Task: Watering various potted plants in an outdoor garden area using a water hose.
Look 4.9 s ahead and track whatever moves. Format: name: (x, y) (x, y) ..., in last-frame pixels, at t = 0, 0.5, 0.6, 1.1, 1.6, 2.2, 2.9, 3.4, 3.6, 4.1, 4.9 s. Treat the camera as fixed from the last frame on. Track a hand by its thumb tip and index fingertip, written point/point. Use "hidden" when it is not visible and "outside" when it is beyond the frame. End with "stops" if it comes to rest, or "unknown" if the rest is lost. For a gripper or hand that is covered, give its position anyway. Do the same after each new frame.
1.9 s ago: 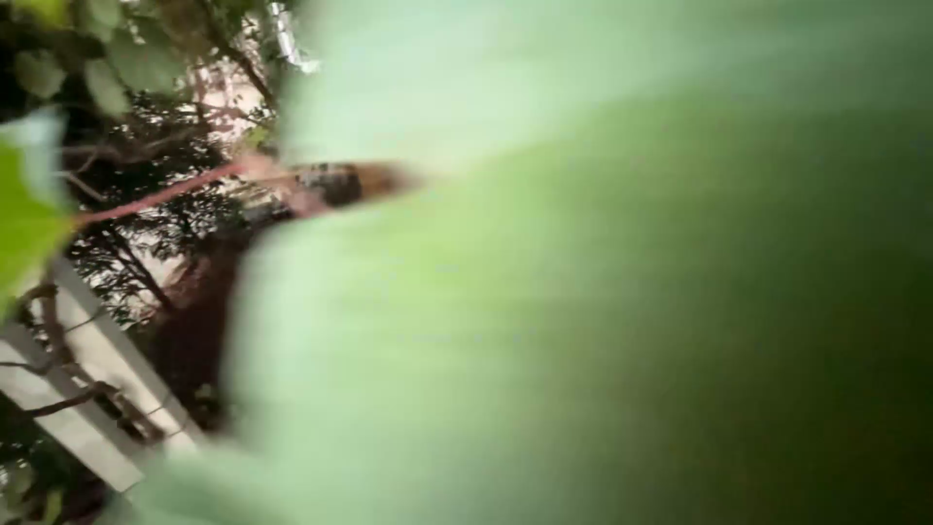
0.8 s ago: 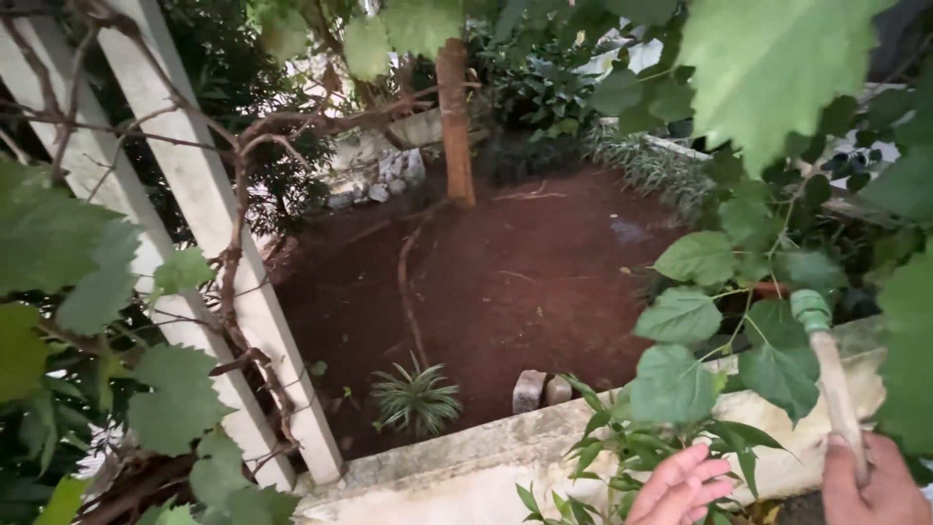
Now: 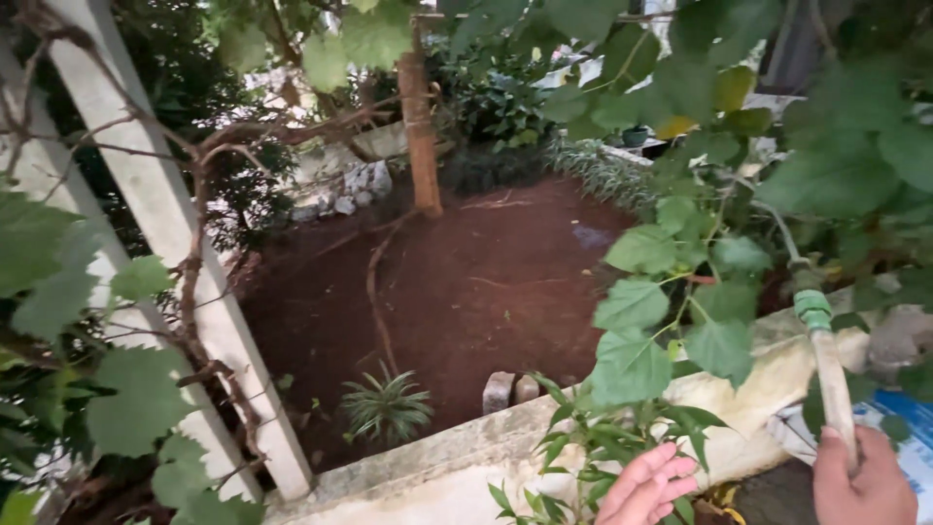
white garden hose with green nozzle: (834, 386) (800, 397) (773, 391) (680, 366) (582, 425) (571, 448) (573, 454) (578, 456) (584, 457) (591, 460) (582, 430)
left hand: (656, 479)/(668, 448) (673, 483)/(686, 455) (670, 482)/(682, 455) (605, 481)/(611, 453) (577, 488)/(578, 469) (554, 491)/(560, 473) (557, 487)/(566, 469) (560, 487)/(569, 471) (560, 490)/(572, 473) (568, 492)/(579, 477) (561, 465)/(567, 452)
right hand: (826, 433)/(842, 444) (802, 448)/(802, 444) (779, 446)/(774, 440) (691, 429)/(681, 416) (612, 461)/(616, 449) (589, 476)/(592, 465) (592, 479)/(594, 468) (597, 483)/(603, 468) (602, 485)/(606, 473) (612, 489)/(614, 476) (601, 450)/(606, 447)

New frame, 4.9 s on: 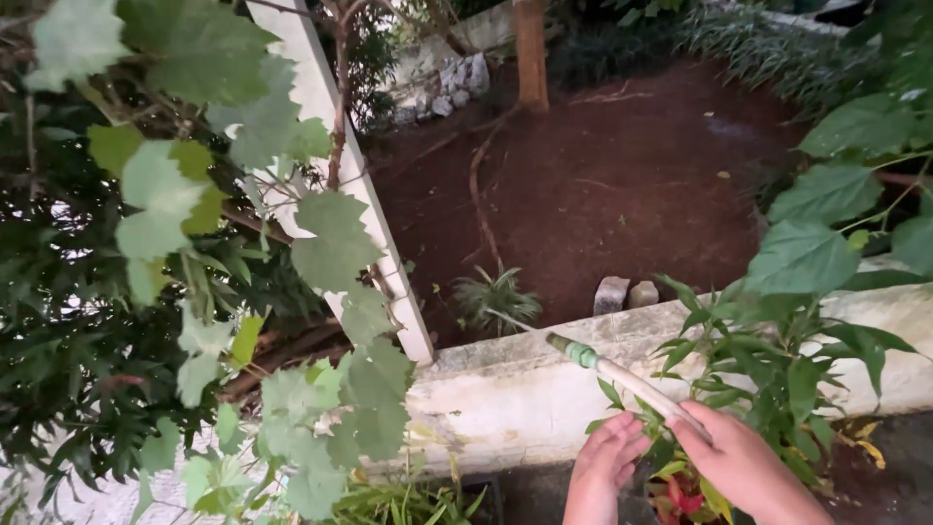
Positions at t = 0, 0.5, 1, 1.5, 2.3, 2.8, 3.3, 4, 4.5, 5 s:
white garden hose with green nozzle: (649, 394) (618, 346) (615, 350) (620, 352) (615, 360) (612, 362) (605, 353) (592, 343) stops
left hand: (618, 434)/(628, 415) (620, 395)/(625, 384) (625, 381)/(632, 372) (629, 377)/(635, 368) (623, 376)/(634, 367) (621, 375)/(635, 367) (609, 371)/(621, 362) (599, 358)/(605, 351) stops
right hand: (671, 422)/(678, 414) (645, 366)/(646, 363) (646, 371)/(639, 361) (648, 372)/(645, 365) (641, 383)/(636, 377) (637, 388)/(634, 371) (631, 376)/(624, 364) (620, 365)/(615, 354) stops

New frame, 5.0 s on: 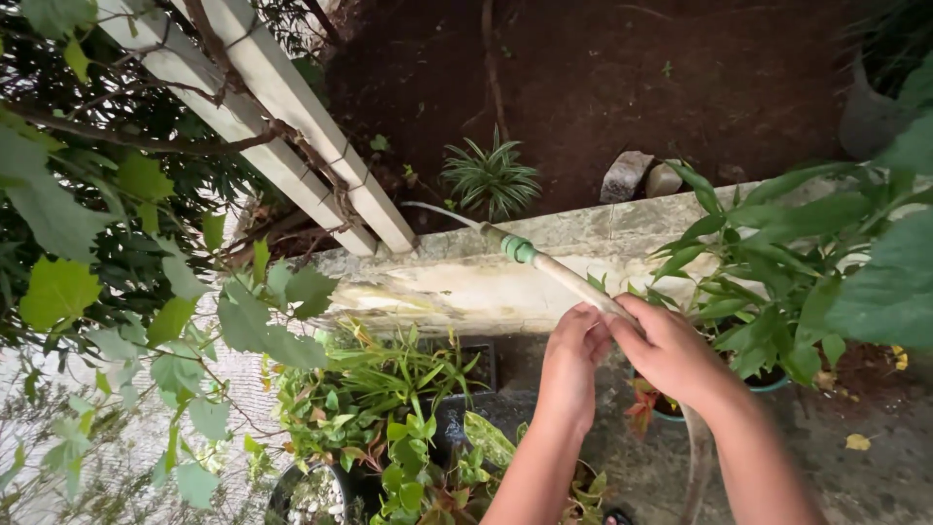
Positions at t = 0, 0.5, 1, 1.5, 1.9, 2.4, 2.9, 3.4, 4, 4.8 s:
white garden hose with green nozzle: (586, 290) (564, 297) (559, 293) (574, 300) (572, 298) (571, 298) (570, 288) (568, 291) (566, 286) (558, 291)
left hand: (587, 313)/(601, 303) (561, 315)/(574, 308) (552, 310)/(568, 305) (566, 316)/(583, 310) (565, 313)/(585, 309) (565, 314)/(581, 310) (567, 307)/(581, 305) (565, 306)/(583, 306) (572, 306)/(584, 305) (560, 306)/(574, 301)
right hand: (611, 322)/(611, 307) (584, 323)/(589, 312) (578, 321)/(582, 313) (592, 329)/(600, 327) (591, 329)/(595, 330) (587, 329)/(594, 326) (592, 321)/(596, 317) (589, 323)/(595, 317) (590, 320)/(595, 308) (581, 324)/(579, 319)

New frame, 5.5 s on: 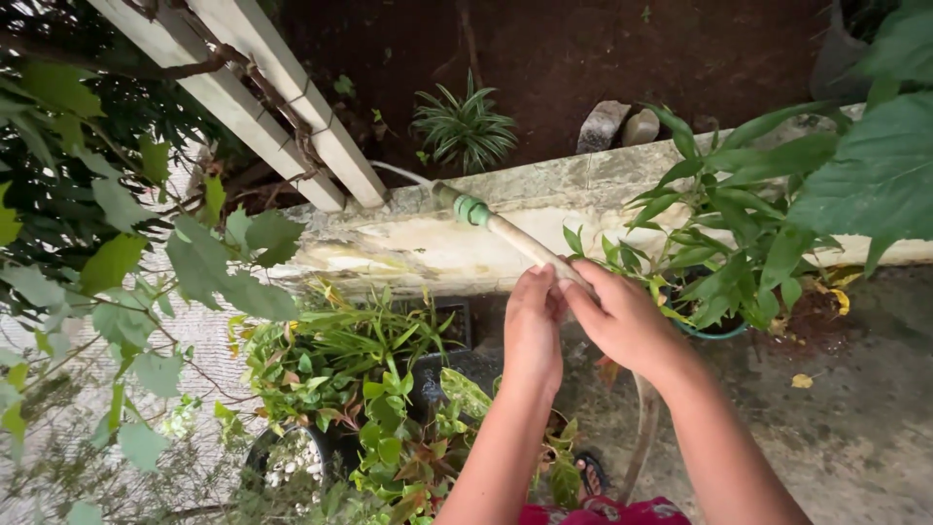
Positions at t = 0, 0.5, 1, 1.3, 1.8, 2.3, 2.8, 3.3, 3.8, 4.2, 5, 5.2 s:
white garden hose with green nozzle: (538, 254) (543, 235) (532, 223) (551, 199) (527, 191) (500, 182) (505, 191) (505, 199) (510, 194) (511, 193) (516, 209) (516, 206)
left hand: (543, 268)/(556, 266) (553, 254)/(566, 249) (542, 242)/(553, 238) (559, 225)/(574, 219) (535, 221)/(549, 211) (500, 207)/(515, 199) (512, 224)/(528, 214) (510, 229)/(526, 221) (515, 224)/(531, 216) (518, 226)/(534, 218) (522, 241)/(538, 233) (523, 240)/(540, 233)
right hand: (568, 289)/(568, 280) (572, 269)/(569, 254) (561, 262)/(560, 247) (574, 243)/(567, 226) (550, 238)/(544, 218) (517, 224)/(513, 196) (527, 240)/(522, 221) (524, 245)/(519, 227) (530, 243)/(527, 222) (534, 246)/(529, 223) (535, 259)/(531, 237) (537, 257)/(534, 240)

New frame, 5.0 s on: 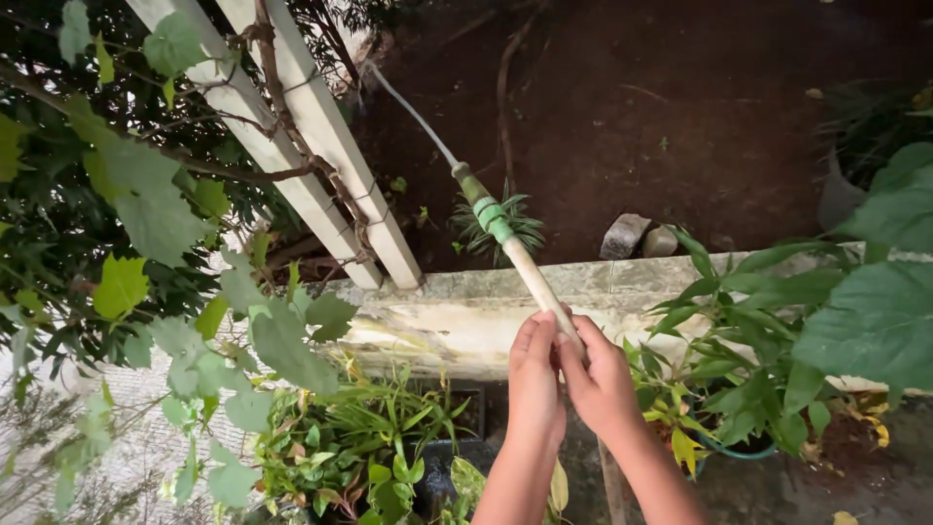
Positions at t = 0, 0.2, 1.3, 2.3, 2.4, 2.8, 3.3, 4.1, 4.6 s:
white garden hose with green nozzle: (541, 289) (541, 286) (587, 304) (619, 319) (615, 321) (618, 323) (597, 312) (541, 302) (532, 294)
left hand: (546, 319)/(562, 312) (548, 318)/(563, 312) (586, 319)/(601, 327) (620, 338)/(631, 345) (617, 340)/(629, 348) (622, 341)/(635, 350) (601, 329)/(613, 342) (548, 320)/(560, 320) (540, 314)/(550, 313)
right hand: (560, 337)/(555, 316) (562, 335)/(558, 319) (603, 342)/(599, 330) (636, 355)/(635, 359) (635, 357)/(635, 360) (637, 358)/(637, 360) (617, 349)/(621, 348) (564, 335)/(566, 332) (554, 326)/(557, 324)

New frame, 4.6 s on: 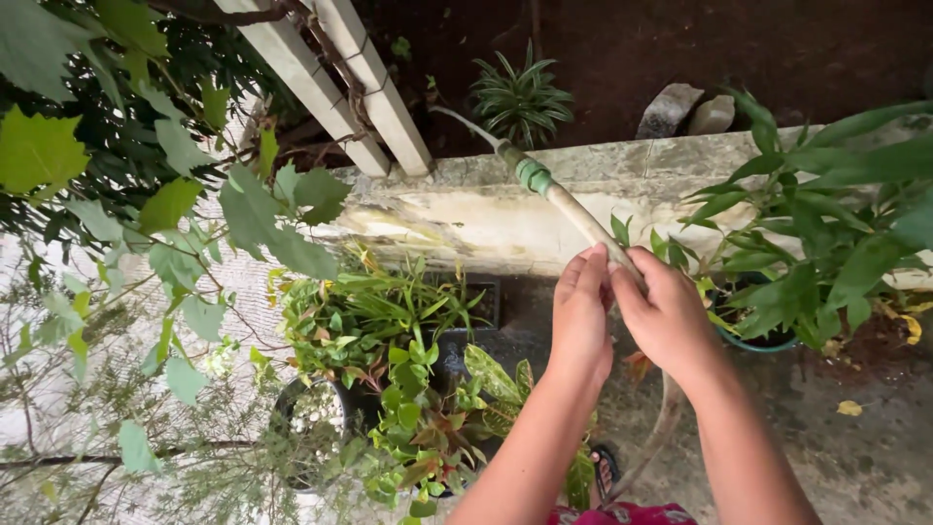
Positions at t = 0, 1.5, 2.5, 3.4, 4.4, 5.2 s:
white garden hose with green nozzle: (592, 229) (744, 279) (781, 303) (729, 244) (488, 229) (430, 232)
left hand: (596, 253)/(608, 252) (741, 304)/(749, 319) (763, 313)/(787, 327) (730, 258)/(751, 267) (486, 247)/(509, 249) (432, 253)/(455, 258)
right hand: (614, 270)/(616, 267) (768, 342)/(774, 315) (807, 363)/(800, 337) (765, 292)/(757, 284) (513, 286)/(518, 259) (447, 284)/(458, 266)

